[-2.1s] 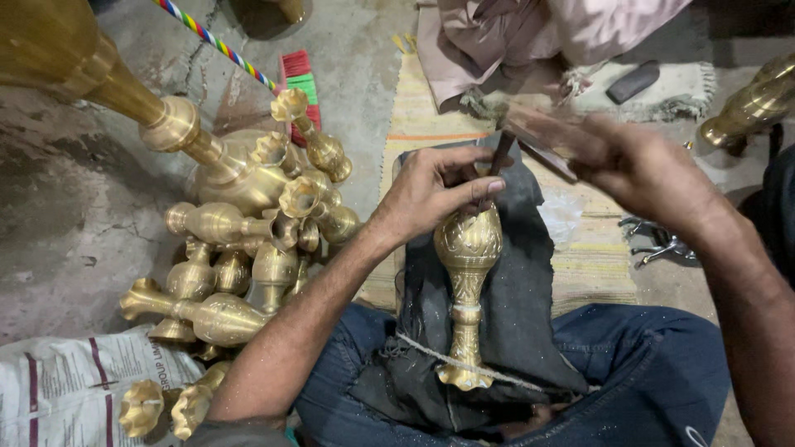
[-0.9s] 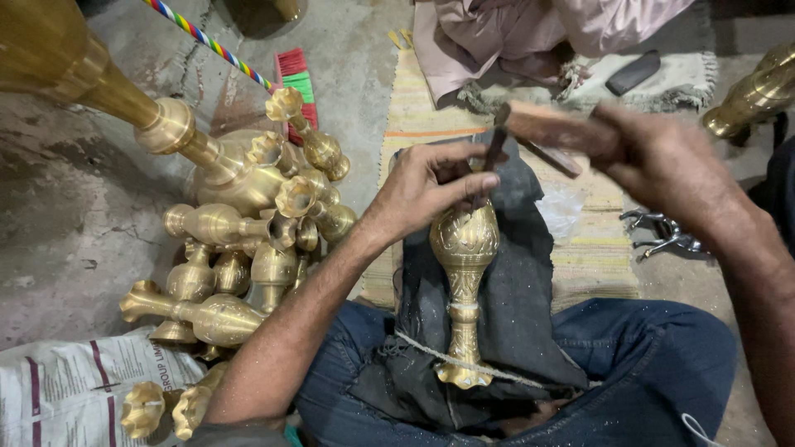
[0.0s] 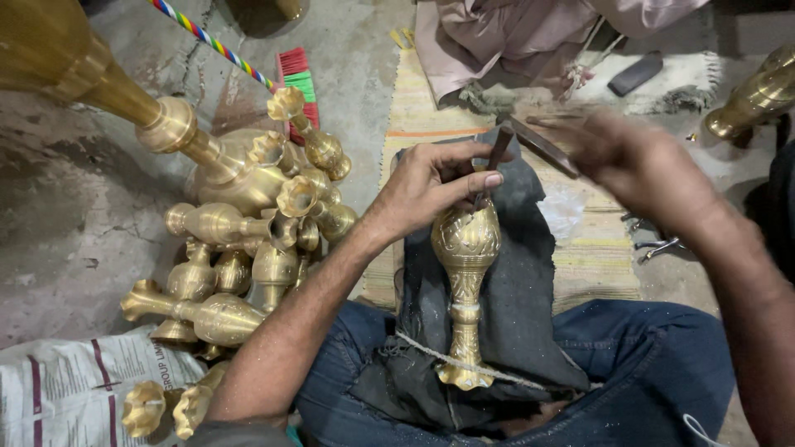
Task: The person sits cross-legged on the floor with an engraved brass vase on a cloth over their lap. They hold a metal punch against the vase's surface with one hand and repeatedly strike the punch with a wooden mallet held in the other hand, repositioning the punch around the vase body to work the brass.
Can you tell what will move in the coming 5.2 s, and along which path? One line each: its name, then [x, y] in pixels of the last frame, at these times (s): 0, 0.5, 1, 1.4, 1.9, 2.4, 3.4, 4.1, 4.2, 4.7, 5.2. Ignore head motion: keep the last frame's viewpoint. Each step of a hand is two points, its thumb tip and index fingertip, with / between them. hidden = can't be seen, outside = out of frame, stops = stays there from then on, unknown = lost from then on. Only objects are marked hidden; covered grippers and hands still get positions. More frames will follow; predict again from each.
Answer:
dark metal punch: [494, 159] [493, 161] [494, 157] [494, 159] [416, 128] [496, 176] [503, 183] [502, 182] stops
wooden block mallet: [590, 143] [609, 123] [575, 142] [574, 142] [617, 160] [594, 203] [582, 162] [606, 147] [578, 176] [576, 170] [587, 161]
left hand: [493, 182]/[499, 157] [492, 183]/[498, 159] [491, 182]/[495, 156] [492, 183]/[496, 156] [426, 144]/[431, 118] [492, 201]/[500, 166] [497, 210]/[499, 183] [498, 209]/[499, 178] stops
right hand: [582, 166]/[581, 142] [587, 166]/[582, 149] [590, 177]/[600, 146] [590, 184]/[596, 142] [591, 201]/[611, 152] [583, 236]/[605, 219] [595, 207]/[597, 183] [591, 200]/[598, 184] [599, 205]/[600, 165] [588, 197]/[596, 148] [603, 191]/[606, 148]

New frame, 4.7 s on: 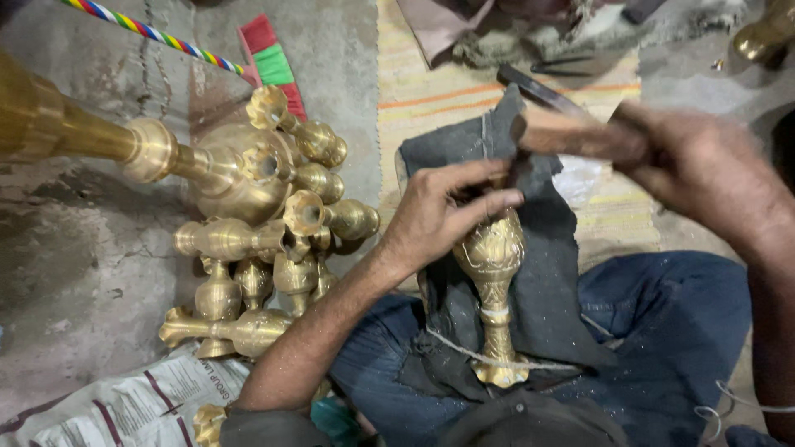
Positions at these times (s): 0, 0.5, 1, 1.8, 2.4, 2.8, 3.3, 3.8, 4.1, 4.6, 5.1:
dark metal punch: [513, 174] [509, 170] [507, 169] [508, 169] [507, 166] [508, 168] [510, 168] [509, 171] [509, 171] [509, 171] [397, 181]
wooden block mallet: [594, 139] [604, 125] [628, 104] [591, 143] [713, 89] [655, 94] [696, 106] [617, 132] [669, 110] [669, 106] [549, 155]
left hand: [512, 202]/[508, 164] [510, 204]/[508, 164] [508, 200]/[508, 161] [505, 196]/[502, 159] [505, 192]/[508, 154] [505, 193]/[509, 157] [505, 196]/[509, 159] [506, 196]/[511, 159] [505, 198]/[510, 162] [502, 199]/[502, 162] [424, 198]/[415, 167]
right hand: [608, 169]/[615, 111] [623, 157]/[626, 109] [616, 144]/[634, 122] [621, 179]/[623, 142] [652, 110]/[677, 96] [640, 124]/[645, 101] [629, 120]/[649, 108] [633, 150]/[653, 120] [634, 133]/[656, 124] [618, 162]/[635, 148] [526, 221]/[548, 135]

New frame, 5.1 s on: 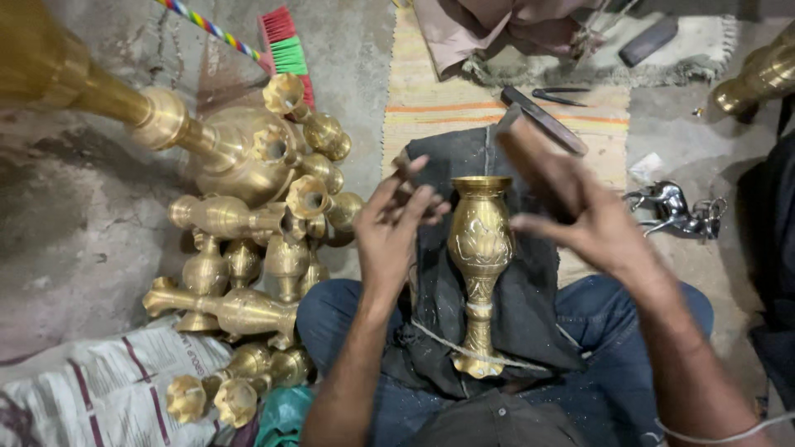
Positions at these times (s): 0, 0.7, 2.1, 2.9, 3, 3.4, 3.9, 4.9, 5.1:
dark metal punch: [405, 178] [487, 217] [497, 215] [500, 212] [500, 212] [502, 212] [501, 215] [501, 206] [502, 206]
wooden block mallet: [547, 171] [521, 188] [599, 194] [614, 181] [590, 199] [601, 188] [592, 201] [676, 155] [597, 185]
left hand: [429, 196]/[424, 167] [487, 235]/[481, 199] [495, 233]/[495, 199] [495, 235]/[493, 196] [496, 235]/[494, 196] [497, 235]/[497, 198] [491, 234]/[497, 198] [501, 232]/[498, 195] [500, 232]/[498, 192]
right hand: [519, 229]/[547, 154] [508, 236]/[525, 183] [615, 196]/[628, 180] [615, 214]/[631, 195] [613, 217]/[626, 203] [606, 210]/[637, 195] [612, 215]/[635, 205] [607, 186]/[627, 185] [605, 205]/[626, 181]

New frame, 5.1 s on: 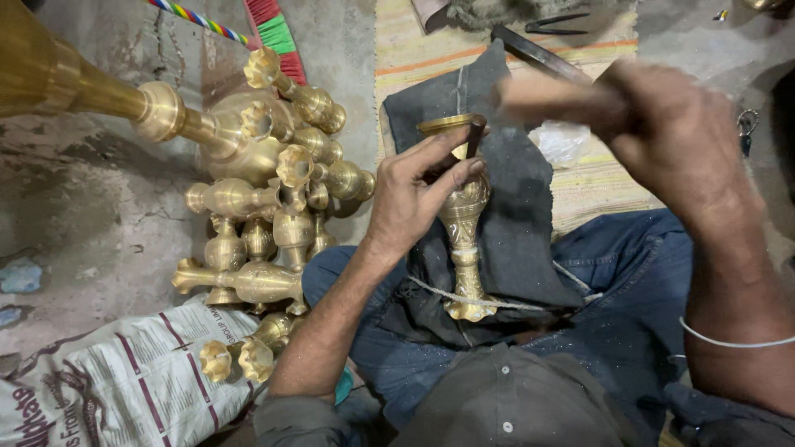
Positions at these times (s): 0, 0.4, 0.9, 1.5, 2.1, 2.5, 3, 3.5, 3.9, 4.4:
wooden block mallet: [578, 104] [559, 116] [563, 112] [561, 118] [568, 111] [582, 72] [557, 105] [575, 91] [563, 114] [577, 100]
right hand: [589, 126]/[608, 94] [580, 126]/[601, 99] [587, 125]/[598, 108] [573, 127]/[597, 100] [583, 132]/[598, 105] [585, 101]/[602, 79] [580, 122]/[586, 94] [578, 121]/[599, 91] [591, 127]/[601, 105] [586, 134]/[602, 105]

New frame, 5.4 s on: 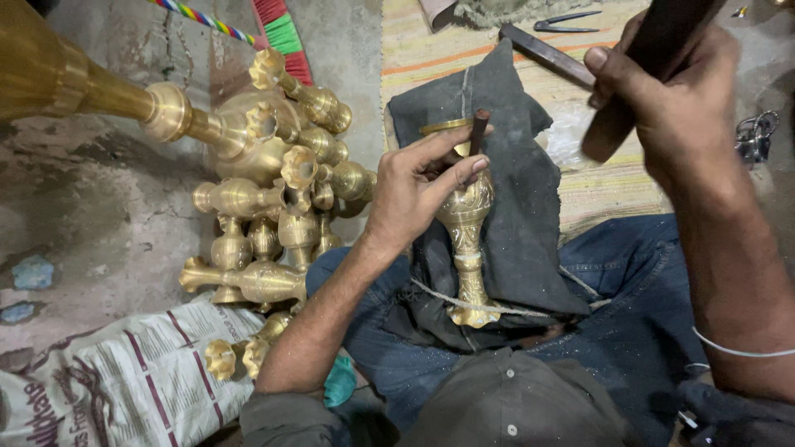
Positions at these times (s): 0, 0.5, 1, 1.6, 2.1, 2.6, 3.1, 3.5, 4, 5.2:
wooden block mallet: [648, 62] [572, 76] [580, 74] [562, 110] [562, 109] [638, 69] [614, 60] [555, 102] [585, 74] [554, 106]
right hand: [585, 65]/[605, 87] [580, 105]/[596, 76] [579, 116]/[596, 83] [581, 117]/[597, 99] [588, 129]/[602, 99] [579, 85]/[597, 96] [593, 100]/[604, 88] [574, 129]/[589, 89] [571, 126]/[589, 91] [571, 117]/[584, 108]

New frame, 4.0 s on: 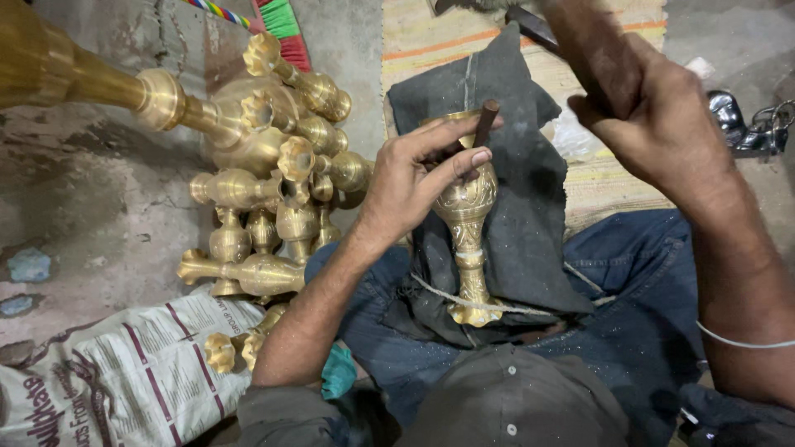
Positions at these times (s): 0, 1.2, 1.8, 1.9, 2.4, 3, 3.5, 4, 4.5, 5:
dark metal punch: [483, 128] [482, 126] [479, 123] [482, 124] [480, 125] [482, 122] [464, 111] [379, 186] [455, 144] [453, 152]
wooden block mallet: [600, 58] [565, 93] [650, 41] [659, 59] [553, 92] [564, 83] [591, 49] [492, 118] [499, 114] [508, 77]
left hand: [480, 161]/[481, 119] [483, 155]/[481, 116] [478, 153]/[477, 115] [480, 156]/[483, 121] [480, 154]/[480, 117] [482, 153]/[478, 116] [460, 136]/[459, 102] [400, 196]/[389, 170] [471, 162]/[452, 127] [471, 167]/[451, 143]
right hand: [583, 115]/[604, 78] [584, 105]/[598, 95] [598, 74]/[618, 74] [602, 57]/[620, 71] [577, 112]/[582, 85] [586, 113]/[604, 72] [577, 112]/[599, 60] [487, 200]/[493, 90] [490, 172]/[493, 88] [553, 93]/[545, 40]

